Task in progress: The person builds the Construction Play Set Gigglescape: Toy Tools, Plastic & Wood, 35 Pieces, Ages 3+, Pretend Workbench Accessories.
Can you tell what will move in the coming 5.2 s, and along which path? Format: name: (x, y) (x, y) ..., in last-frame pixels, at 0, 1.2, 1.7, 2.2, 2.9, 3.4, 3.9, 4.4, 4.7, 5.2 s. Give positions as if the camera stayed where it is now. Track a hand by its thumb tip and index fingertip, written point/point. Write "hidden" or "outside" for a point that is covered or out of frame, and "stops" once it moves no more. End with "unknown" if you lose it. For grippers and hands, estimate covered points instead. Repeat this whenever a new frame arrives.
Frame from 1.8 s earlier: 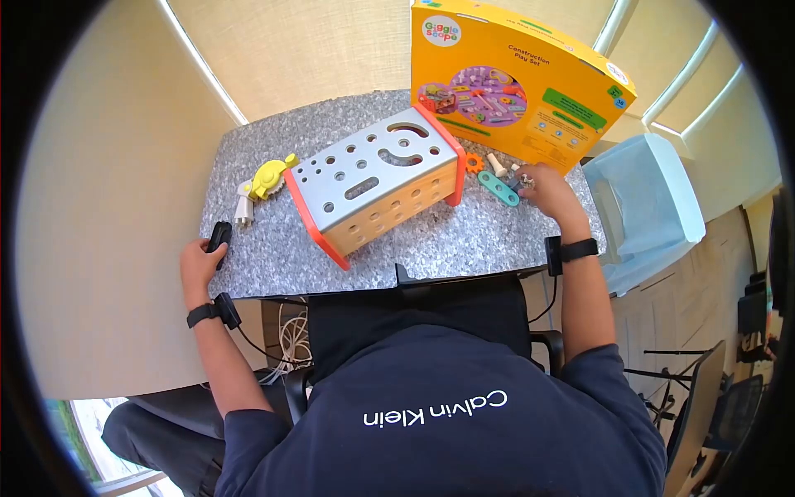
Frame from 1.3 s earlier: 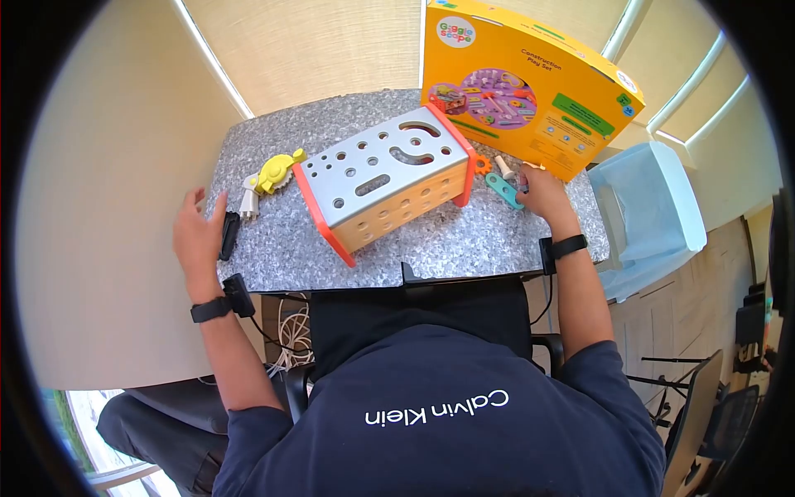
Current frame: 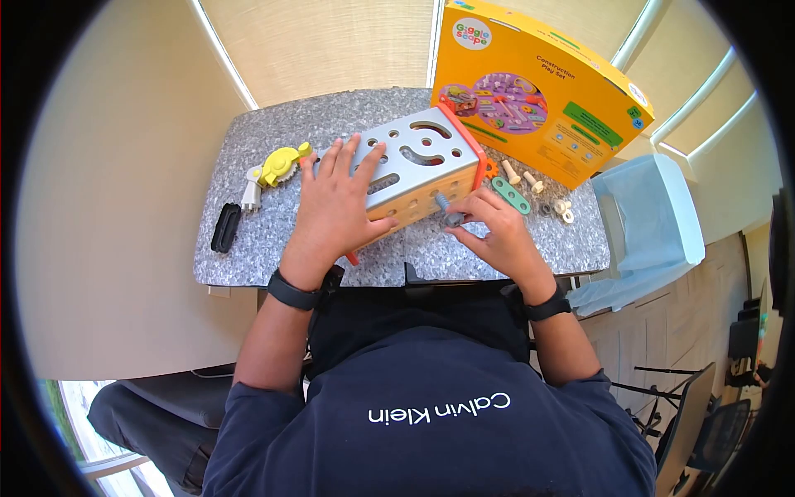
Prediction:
wooden toy workbench with red ends: (393, 176) (391, 177) (386, 171) (372, 138) (417, 182) (422, 184) stops
grey toy bolt: (447, 210) hidden hidden hidden hidden hidden (380, 158) stops
grey toy nut: (545, 209) (547, 207) (547, 208) (540, 190) (406, 173) (386, 171) (393, 177) (400, 183) (404, 187) (391, 157)
left hand: (391, 216)/(382, 141) (447, 209)/(471, 155) (427, 180)/(458, 141) (374, 130)/(325, 73) (362, 169)/(360, 116) (364, 127)/(370, 114) (371, 126)/(374, 108) (375, 127)/(376, 106) (372, 130)/(375, 109) (371, 133)/(374, 111)
right hand: (451, 227)/(452, 207) (538, 209)/(552, 197) (543, 212)/(546, 198) (518, 185)/(524, 171) (419, 182)/(412, 164) (392, 173)/(388, 164) (418, 212)/(406, 210) (415, 219)/(423, 222) (407, 191)/(403, 184) (393, 160)/(391, 146)

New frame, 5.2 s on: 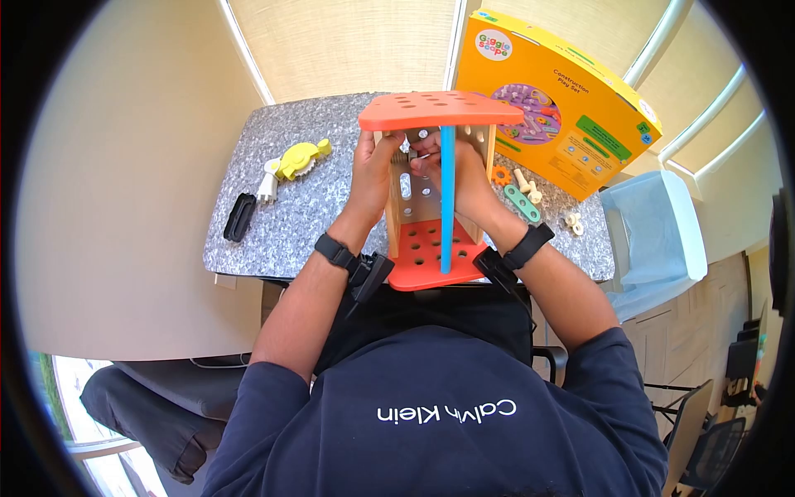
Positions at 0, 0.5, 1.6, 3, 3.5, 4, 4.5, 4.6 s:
left hand: (396, 132)/(399, 111) (401, 133)/(407, 121) (393, 127)/(397, 113) (374, 121)/(400, 120) (373, 120)/(401, 121) (371, 119)/(400, 123) (374, 119)/(403, 123) (374, 119)/(412, 136)
right hand: (414, 159)/(413, 146) (414, 128)/(413, 171) (407, 142)/(407, 155) (407, 141)/(405, 154) (406, 143)/(402, 158) (402, 144)/(402, 161) (402, 150)/(403, 159) (404, 152)/(406, 157)

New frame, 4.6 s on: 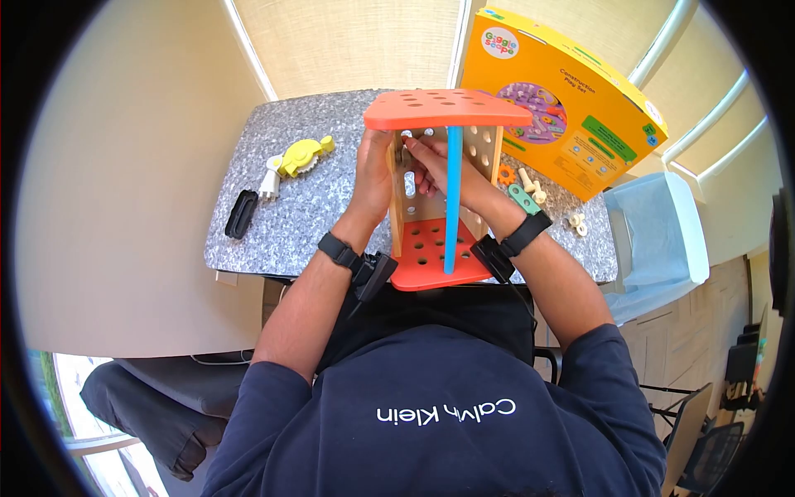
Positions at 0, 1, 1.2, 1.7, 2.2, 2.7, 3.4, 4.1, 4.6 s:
left hand: (379, 117)/(417, 134) (373, 117)/(413, 134) (377, 120)/(416, 135) (378, 117)/(420, 132) (380, 112)/(412, 113) (382, 117)/(412, 118) (381, 118)/(413, 117) (382, 121)/(407, 115) (405, 140)/(381, 109)
right hand: (408, 150)/(410, 156) (408, 137)/(408, 164) (404, 146)/(407, 165) (406, 138)/(407, 162) (402, 137)/(402, 157) (397, 148)/(398, 161) (397, 153)/(395, 166) (408, 154)/(398, 163) (533, 176)/(533, 169)

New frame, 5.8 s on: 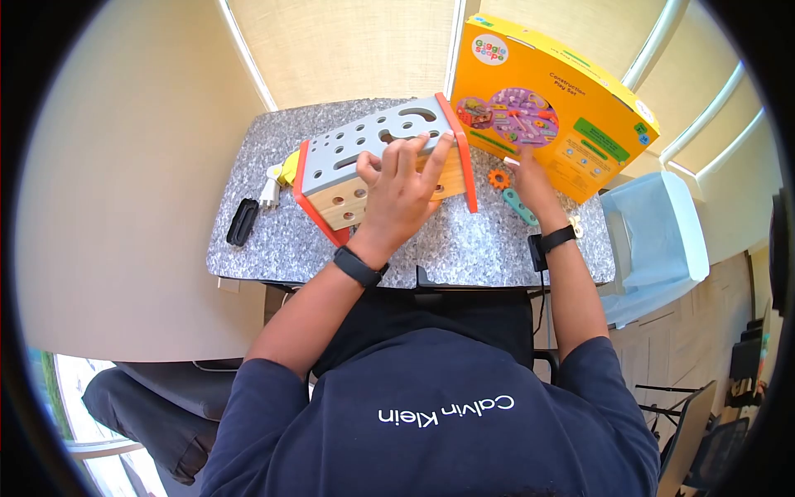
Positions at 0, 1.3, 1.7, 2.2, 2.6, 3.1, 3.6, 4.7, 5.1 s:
orange toy gear: (498, 179) (431, 155) (378, 186) (385, 195) (390, 193) stops
cream toy bolt: (512, 163) (437, 143) (416, 158) (414, 189) (409, 222) (407, 215) (404, 214) (396, 211) (395, 209)
left hand: (432, 186)/(448, 134) (427, 156)/(415, 135) (373, 181)/(371, 162) (383, 194)/(373, 186) (388, 193)/(378, 177) (387, 201)/(382, 173) (385, 202)/(382, 172) (387, 198)/(379, 166) (385, 195)/(379, 165)
right hand: (512, 165)/(519, 156) (433, 168)/(447, 127) (427, 173)/(424, 143) (420, 201)/(427, 180) (411, 242)/(410, 220) (417, 227)/(405, 213) (406, 221)/(398, 206) (397, 206)/(393, 165) (398, 203)/(393, 165)

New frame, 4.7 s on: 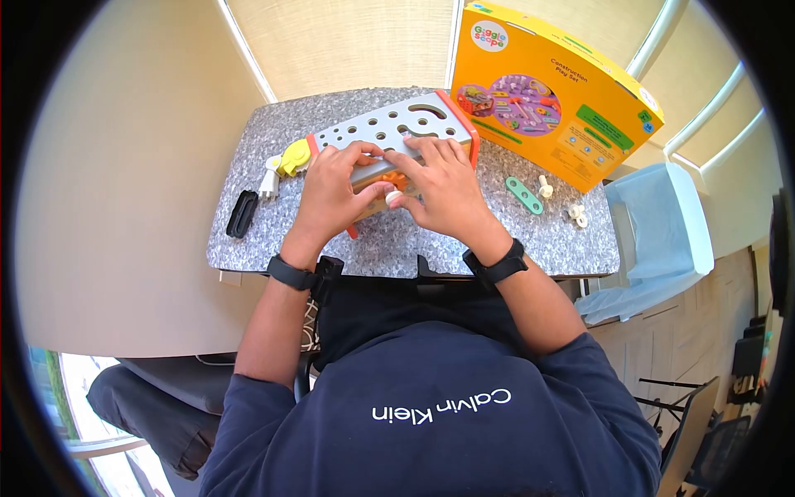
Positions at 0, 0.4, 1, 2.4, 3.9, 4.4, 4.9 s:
orange toy gear: (393, 183) (394, 183) (385, 186) (418, 174) stops
cream toy bolt: (394, 199) (393, 196) (391, 194) (428, 177) stops
cream toy bolt: (545, 188) (545, 188) (545, 188) (546, 188) (324, 185) (327, 180) (333, 173)
left hand: (385, 186)/(377, 154) (384, 183)/(377, 152) (376, 168)/(370, 157) (352, 168)/(357, 142) (321, 190)/(317, 183) (325, 181)/(329, 180) (338, 171)/(332, 174)
right hand: (396, 195)/(391, 152) (397, 191)/(391, 153) (395, 194)/(392, 152) (545, 192)/(543, 179) (397, 178)/(400, 139) (396, 179)/(401, 142) (472, 126)/(480, 105)

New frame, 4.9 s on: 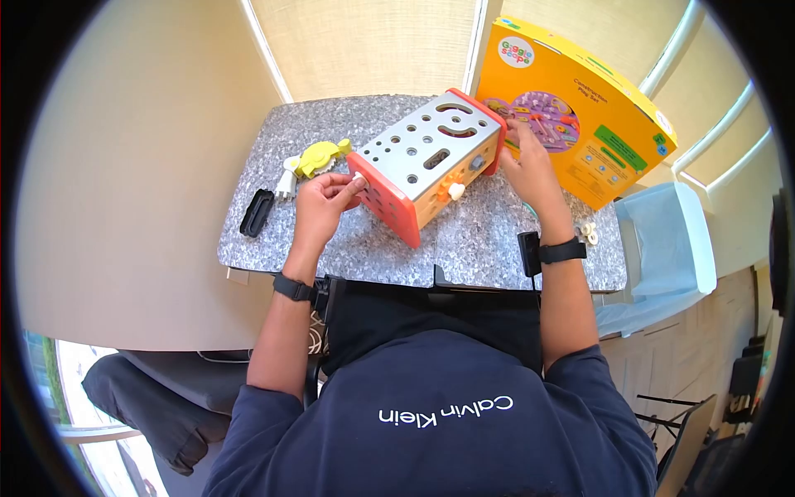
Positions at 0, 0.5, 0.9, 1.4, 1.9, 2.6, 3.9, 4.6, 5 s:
wooden toy workbench with red ends: (426, 159) (424, 156) (429, 145) (434, 160) (423, 156) (416, 150) (413, 147) (425, 150) (428, 153)
cream toy bolt: (358, 179) (350, 176) (370, 177) (396, 178) (424, 179) (424, 179) (424, 179) (424, 179) hidden
cream toy nut: (593, 239) (593, 239) (593, 239) (593, 239) (593, 239) hidden (583, 224) (559, 210) (489, 227)
left hand: (362, 177)/(355, 180) (408, 235)/(361, 167) (353, 164)/(369, 155) (359, 170)/(395, 163) (353, 166)/(384, 166) (386, 168)/(358, 122) (380, 164)/(374, 147) (387, 169)/(383, 138) (393, 168)/(389, 150)
right hand: (496, 141)/(504, 120) (489, 161)/(489, 146) (516, 147)/(520, 125) (486, 165)/(470, 133) (472, 146)/(443, 111) (548, 168)/(554, 143) (576, 226)/(587, 223) (559, 202)/(562, 200) (484, 228)/(484, 219)

